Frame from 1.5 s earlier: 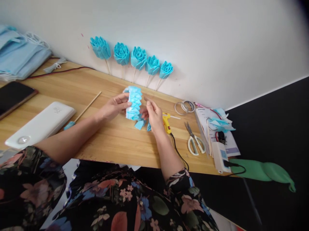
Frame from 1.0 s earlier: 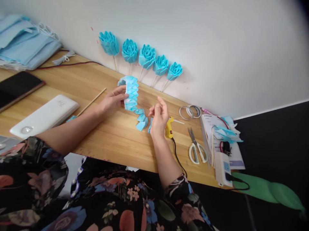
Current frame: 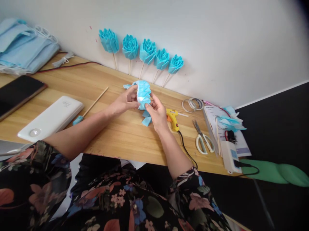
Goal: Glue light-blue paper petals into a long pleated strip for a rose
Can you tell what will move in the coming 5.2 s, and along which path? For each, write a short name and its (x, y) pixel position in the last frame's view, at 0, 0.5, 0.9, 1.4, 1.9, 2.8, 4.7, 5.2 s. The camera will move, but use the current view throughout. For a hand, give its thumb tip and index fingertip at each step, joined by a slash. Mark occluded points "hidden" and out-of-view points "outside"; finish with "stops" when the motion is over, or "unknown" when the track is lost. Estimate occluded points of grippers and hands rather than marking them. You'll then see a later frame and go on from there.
light-blue pleated petal strip: (143, 94) (144, 94) (145, 95) (141, 93) (142, 93) (141, 94) (136, 89) (137, 88)
left hand: (144, 105)/(146, 86) (144, 106)/(146, 87) (144, 107)/(147, 88) (142, 101)/(142, 84) (143, 105)/(144, 86) (141, 103)/(141, 88) (138, 98)/(136, 86) (138, 99)/(137, 83)
right hand: (143, 102)/(146, 91) (142, 103)/(144, 94) (147, 103)/(145, 95) (143, 104)/(145, 93) (147, 101)/(146, 94) (157, 96)/(153, 92) unknown

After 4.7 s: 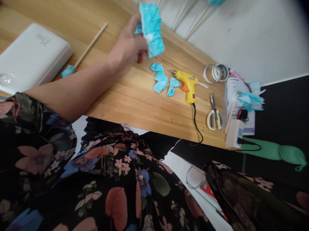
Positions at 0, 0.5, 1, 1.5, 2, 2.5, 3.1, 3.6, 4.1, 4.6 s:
light-blue pleated petal strip: (152, 30) (155, 25) (162, 30) (165, 38) (166, 42) (167, 43) (168, 46) (168, 52) (166, 47) (160, 37)
left hand: (153, 47)/(152, 23) (154, 49)/(156, 14) (158, 52)/(165, 19) (160, 57)/(165, 27) (167, 62)/(169, 34) (167, 66)/(169, 35) (167, 63)/(170, 38) (163, 65)/(168, 44) (162, 60)/(166, 40) (159, 46)/(159, 29)

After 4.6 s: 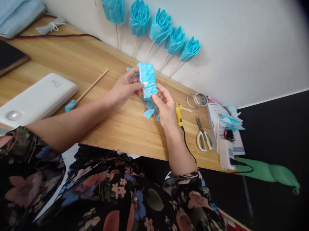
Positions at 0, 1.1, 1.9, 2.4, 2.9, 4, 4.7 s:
light-blue pleated petal strip: (148, 80) (150, 82) (153, 85) (147, 77) (151, 80) (141, 72) (142, 74)
yellow hot glue gun: (179, 114) (179, 114) (179, 114) (179, 114) hidden (174, 108) (200, 77)
left hand: (147, 86)/(147, 75) (151, 88)/(150, 78) (150, 101)/(155, 80) (149, 89)/(148, 71) (152, 92)/(152, 73) (143, 86)/(143, 67) (143, 87)/(143, 69)
right hand: (152, 93)/(153, 84) (152, 93)/(154, 83) (152, 94)/(154, 82) (187, 87)/(184, 79) (156, 98)/(157, 87) (176, 113)/(181, 110) (187, 98)/(187, 92)

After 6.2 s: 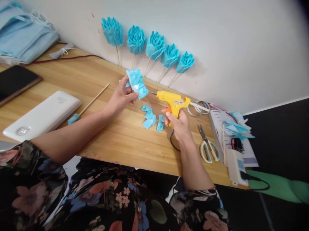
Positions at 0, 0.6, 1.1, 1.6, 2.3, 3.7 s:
light-blue pleated petal strip: (137, 83) (138, 85) (139, 85) (139, 85) (139, 84) (143, 89)
yellow hot glue gun: (173, 102) (168, 104) (169, 104) (173, 103) (183, 100) (171, 106)
light-blue folded petal: (161, 119) (161, 119) (161, 119) (161, 119) (161, 119) (157, 112)
left hand: (139, 95)/(138, 78) (141, 96)/(139, 78) (140, 97)/(140, 79) (141, 97)/(140, 78) (141, 96)/(140, 78) (145, 102)/(145, 84)
right hand: (166, 111)/(167, 110) (162, 110)/(163, 113) (163, 110)/(164, 113) (166, 109)/(167, 113) (175, 106)/(177, 105) (162, 109)/(162, 106)

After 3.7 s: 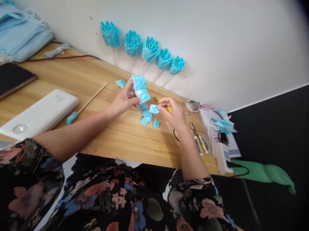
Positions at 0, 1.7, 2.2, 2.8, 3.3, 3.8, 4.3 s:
light-blue pleated petal strip: (141, 89) (144, 92) (144, 93) (147, 95) stops
light-blue folded petal: (154, 109) (148, 107) (148, 108) hidden hidden hidden hidden
left hand: (143, 101)/(142, 84) (148, 105)/(145, 87) (149, 106)/(146, 88) (149, 108)/(148, 89) (145, 104)/(147, 89) stops
right hand: (158, 107)/(158, 104) (156, 103)/(157, 98) (146, 111)/(144, 105) (147, 107)/(149, 110) (147, 108)/(147, 100) (145, 110)/(143, 104) (147, 107)/(146, 100)

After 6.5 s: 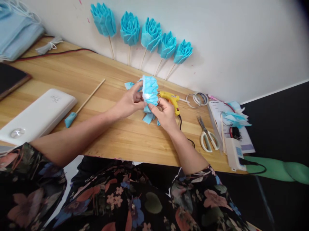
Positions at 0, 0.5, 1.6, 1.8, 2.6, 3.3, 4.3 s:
left hand: (151, 105)/(152, 85) (153, 104)/(150, 104) (150, 101)/(143, 104) (152, 100)/(143, 105) (152, 104)/(143, 106) (155, 101)/(146, 106) (151, 102)/(143, 103)
right hand: (147, 104)/(150, 107) (152, 102)/(155, 106) (150, 104)/(153, 110) (151, 104)/(154, 111) (150, 106)/(153, 113) (153, 102)/(157, 112) (155, 102)/(155, 110)

